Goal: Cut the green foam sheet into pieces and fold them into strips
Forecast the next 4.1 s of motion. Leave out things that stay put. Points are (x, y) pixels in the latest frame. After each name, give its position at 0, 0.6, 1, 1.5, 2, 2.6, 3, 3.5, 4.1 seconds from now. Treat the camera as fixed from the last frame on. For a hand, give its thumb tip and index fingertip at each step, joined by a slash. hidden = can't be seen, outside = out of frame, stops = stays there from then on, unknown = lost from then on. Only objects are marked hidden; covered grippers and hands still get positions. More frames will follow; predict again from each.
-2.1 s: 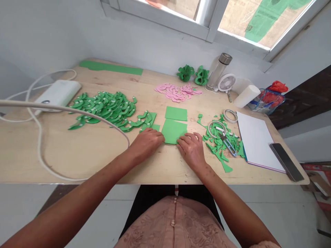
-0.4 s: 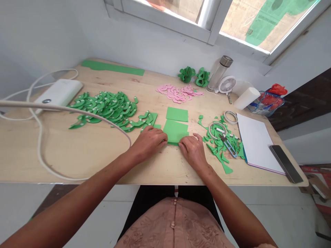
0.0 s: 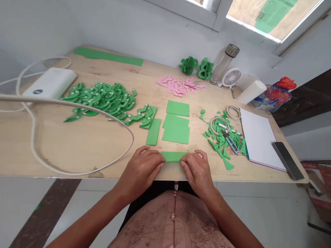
left hand: (160, 162)/(165, 163) (172, 182)/(178, 168) (173, 182)/(177, 166) stops
right hand: (185, 161)/(181, 166) (183, 158)/(180, 160) (187, 158)/(184, 154) (188, 157)/(184, 154) (187, 157)/(185, 154) (188, 168)/(183, 161) (185, 171)/(180, 162) stops

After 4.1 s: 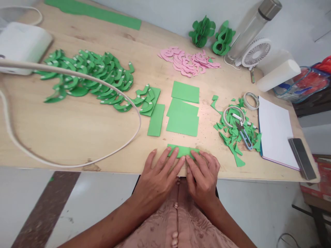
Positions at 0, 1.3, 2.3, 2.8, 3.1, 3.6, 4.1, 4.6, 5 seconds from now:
green foam rectangle: (183, 152) (184, 152) (184, 156) (185, 161) (184, 165) (187, 167) (189, 168) (187, 182) (179, 185)
left hand: (178, 175)/(185, 159) (178, 174)/(184, 159) (172, 173)/(180, 159) (159, 177)/(166, 157) (161, 175)/(170, 159) (166, 159)/(169, 160) (171, 158)/(170, 158) (159, 165)/(175, 162) (150, 160)/(165, 154)
right hand: (191, 168)/(186, 158) (190, 168)/(186, 158) (193, 172)/(190, 160) (194, 171)/(190, 161) (190, 164)/(186, 154) (190, 166)/(185, 158) (192, 166)/(186, 157) (184, 157)/(182, 142) (178, 153)/(177, 134)

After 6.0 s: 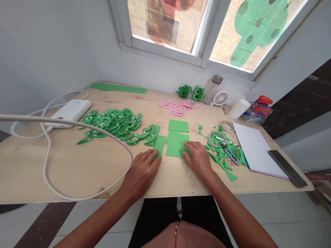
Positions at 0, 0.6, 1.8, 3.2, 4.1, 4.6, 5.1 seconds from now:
green foam rectangle: (177, 147) (181, 144) (181, 175) stops
left hand: (157, 163)/(160, 160) (170, 152)/(171, 157) (181, 202)/(185, 186) (179, 200)/(185, 183) stops
right hand: (185, 152)/(182, 147) (188, 152)/(186, 157) (192, 177)/(188, 173) (195, 179)/(188, 173) (196, 186)/(190, 178) (192, 192)/(186, 182) (192, 191)/(186, 183)

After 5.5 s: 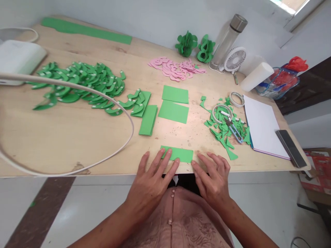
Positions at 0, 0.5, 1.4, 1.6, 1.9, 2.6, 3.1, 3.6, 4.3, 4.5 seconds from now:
green foam rectangle: (177, 154) (177, 155) (176, 156) (175, 156) (176, 144) (153, 114) (148, 112) (152, 121) stops
green foam rectangle: (173, 112) (173, 112) (173, 112) (173, 112) (173, 112) (173, 112) (173, 112) (174, 111) (176, 110) (175, 134)
left hand: (172, 177)/(179, 162) (170, 176)/(179, 162) (150, 174)/(160, 154) (151, 171)/(158, 152) (145, 162)/(151, 144) (152, 143)/(155, 128) (150, 145)/(153, 127) (151, 145)/(153, 131) (150, 145)/(153, 131) (152, 152)/(158, 134)
right hand: (200, 172)/(192, 164) (190, 173)/(184, 163) (183, 156)/(183, 152) (182, 156)/(183, 155) (181, 142)/(184, 146) (158, 122)/(156, 117) (152, 125)/(149, 117) (171, 124)/(168, 115) (187, 117)/(182, 119) (189, 140)/(182, 138)

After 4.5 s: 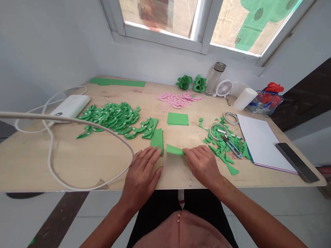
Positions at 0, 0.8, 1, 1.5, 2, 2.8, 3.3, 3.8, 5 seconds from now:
green foam rectangle: (177, 151) (178, 175) stops
left hand: (158, 167)/(163, 150) (161, 187)/(168, 177) (163, 190)/(171, 179) (178, 201)/(181, 183) (178, 200)/(179, 182) stops
right hand: (188, 155)/(183, 154) (191, 179)/(184, 175) (189, 175)/(183, 171) (189, 170)/(185, 163) (192, 170)/(189, 161) stops

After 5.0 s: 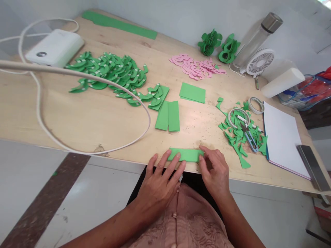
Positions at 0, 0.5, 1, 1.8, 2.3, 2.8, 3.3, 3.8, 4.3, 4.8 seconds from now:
right hand: (203, 156)/(198, 148) (203, 157)/(198, 148) (198, 171)/(193, 160) (202, 157)/(202, 145) (203, 155)/(200, 145) (202, 156)/(200, 146) (203, 156)/(200, 146) (203, 155)/(200, 146) (191, 175)/(187, 163) (193, 178)/(192, 163)

